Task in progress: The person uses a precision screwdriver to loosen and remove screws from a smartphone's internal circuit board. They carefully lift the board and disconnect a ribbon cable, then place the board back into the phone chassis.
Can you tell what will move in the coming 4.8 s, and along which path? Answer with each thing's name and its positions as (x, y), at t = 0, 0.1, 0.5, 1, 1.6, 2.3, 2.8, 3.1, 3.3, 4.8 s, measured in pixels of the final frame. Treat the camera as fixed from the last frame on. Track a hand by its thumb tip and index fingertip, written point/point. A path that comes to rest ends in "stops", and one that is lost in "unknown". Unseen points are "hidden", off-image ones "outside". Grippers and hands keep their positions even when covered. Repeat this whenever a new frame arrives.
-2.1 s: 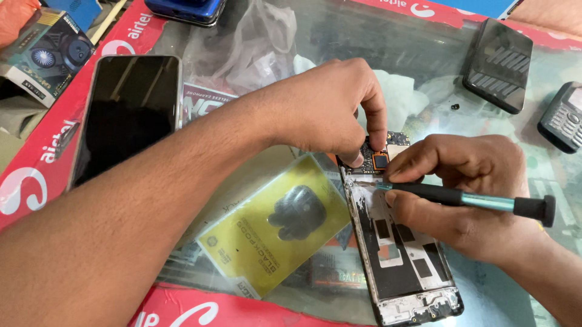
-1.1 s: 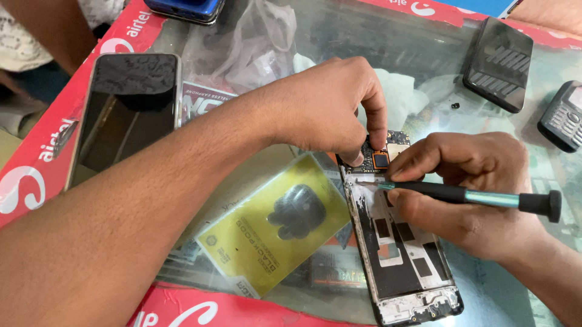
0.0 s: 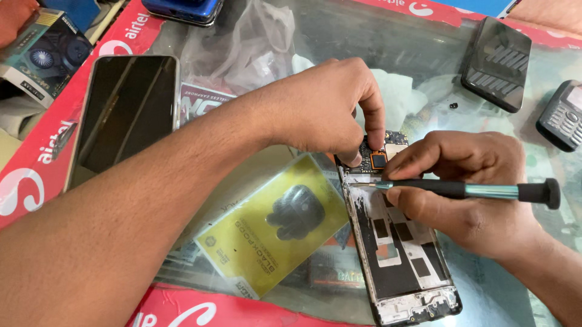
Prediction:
black and teal precision screwdriver: (459, 190) (454, 194) (448, 190) (463, 181) (454, 196) (442, 196) (443, 194) (444, 197) (450, 193) (458, 187)

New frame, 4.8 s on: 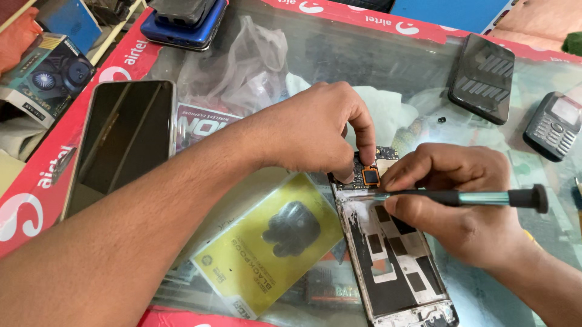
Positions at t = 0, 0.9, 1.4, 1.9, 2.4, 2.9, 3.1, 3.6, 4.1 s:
black and teal precision screwdriver: (452, 198) (454, 198) (445, 204) (454, 198) (442, 188) (438, 184) (448, 176) (440, 184) (440, 183)
right hand: (395, 201)/(397, 192) (395, 203)/(399, 196) (390, 207)/(389, 195) (397, 207)/(393, 189) (390, 200)/(388, 188) (380, 195)/(383, 189) (387, 186)/(388, 186) (381, 193)/(386, 188) (382, 193)/(386, 190)

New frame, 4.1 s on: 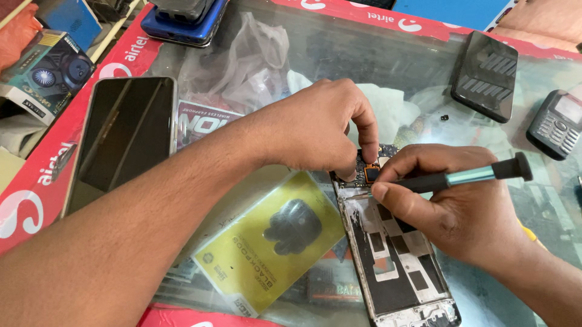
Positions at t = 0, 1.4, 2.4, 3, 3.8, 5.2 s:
right hand: (383, 192)/(387, 188) (382, 186)/(386, 186) (381, 183)/(385, 180) stops

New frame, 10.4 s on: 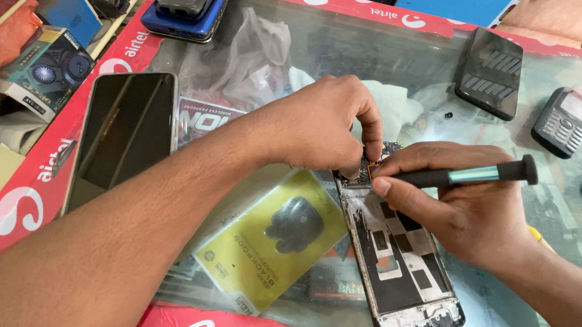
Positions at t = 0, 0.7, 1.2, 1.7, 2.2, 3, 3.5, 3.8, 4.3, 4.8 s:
black and teal precision screwdriver: (443, 178) (441, 179) (461, 178) (466, 177) (454, 187) (460, 178) (452, 182) (454, 177) (448, 181) (446, 179)
right hand: (383, 186)/(386, 174) (380, 187)/(383, 171) (397, 181)/(400, 177) (404, 179)/(405, 177) (392, 188)/(395, 184) (397, 180)/(399, 176) (391, 184)/(392, 179) (391, 177)/(391, 172) (387, 185)/(387, 178) (386, 183)/(388, 174)

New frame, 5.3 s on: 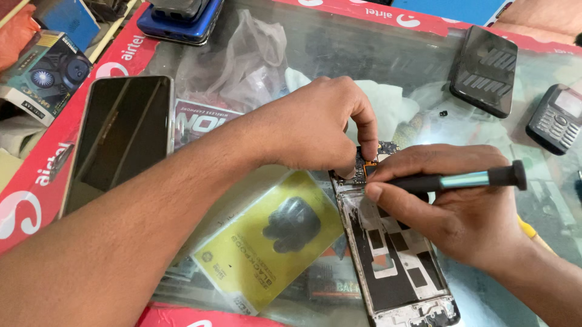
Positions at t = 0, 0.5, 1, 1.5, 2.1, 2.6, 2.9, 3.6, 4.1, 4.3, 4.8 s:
black and teal precision screwdriver: (435, 183) (448, 185) (494, 146) (423, 158) (434, 175) (426, 176) (455, 159) (512, 139) (506, 136) (511, 136) (561, 141)
phone circuit board: (367, 167) (362, 173) (366, 170) (366, 173) (368, 180) (366, 176) (380, 163) (422, 123) (418, 113) (424, 110) (487, 87)
opened smartphone chassis: (390, 244) (390, 244) (390, 244) (383, 245) (375, 245) (369, 244) (369, 244) (369, 244) (363, 245) (367, 245) (393, 226)
left hand: (342, 170)/(359, 158) (340, 183)/(357, 165) (337, 180)/(353, 164) (347, 183)/(361, 164) (337, 185)/(351, 173) (347, 169)/(356, 160) (354, 95)/(359, 106) (350, 100)/(356, 108) (334, 167)/(324, 158) (344, 165)/(325, 157) (363, 131)/(371, 122)
right hand: (377, 190)/(381, 176) (398, 179)/(384, 173) (516, 141)/(439, 116) (383, 173)/(389, 155) (392, 182)/(395, 160) (386, 203)/(398, 172) (397, 180)/(423, 155) (454, 149)/(485, 119) (449, 136)/(471, 121) (455, 136)/(478, 117) (505, 130)/(552, 107)

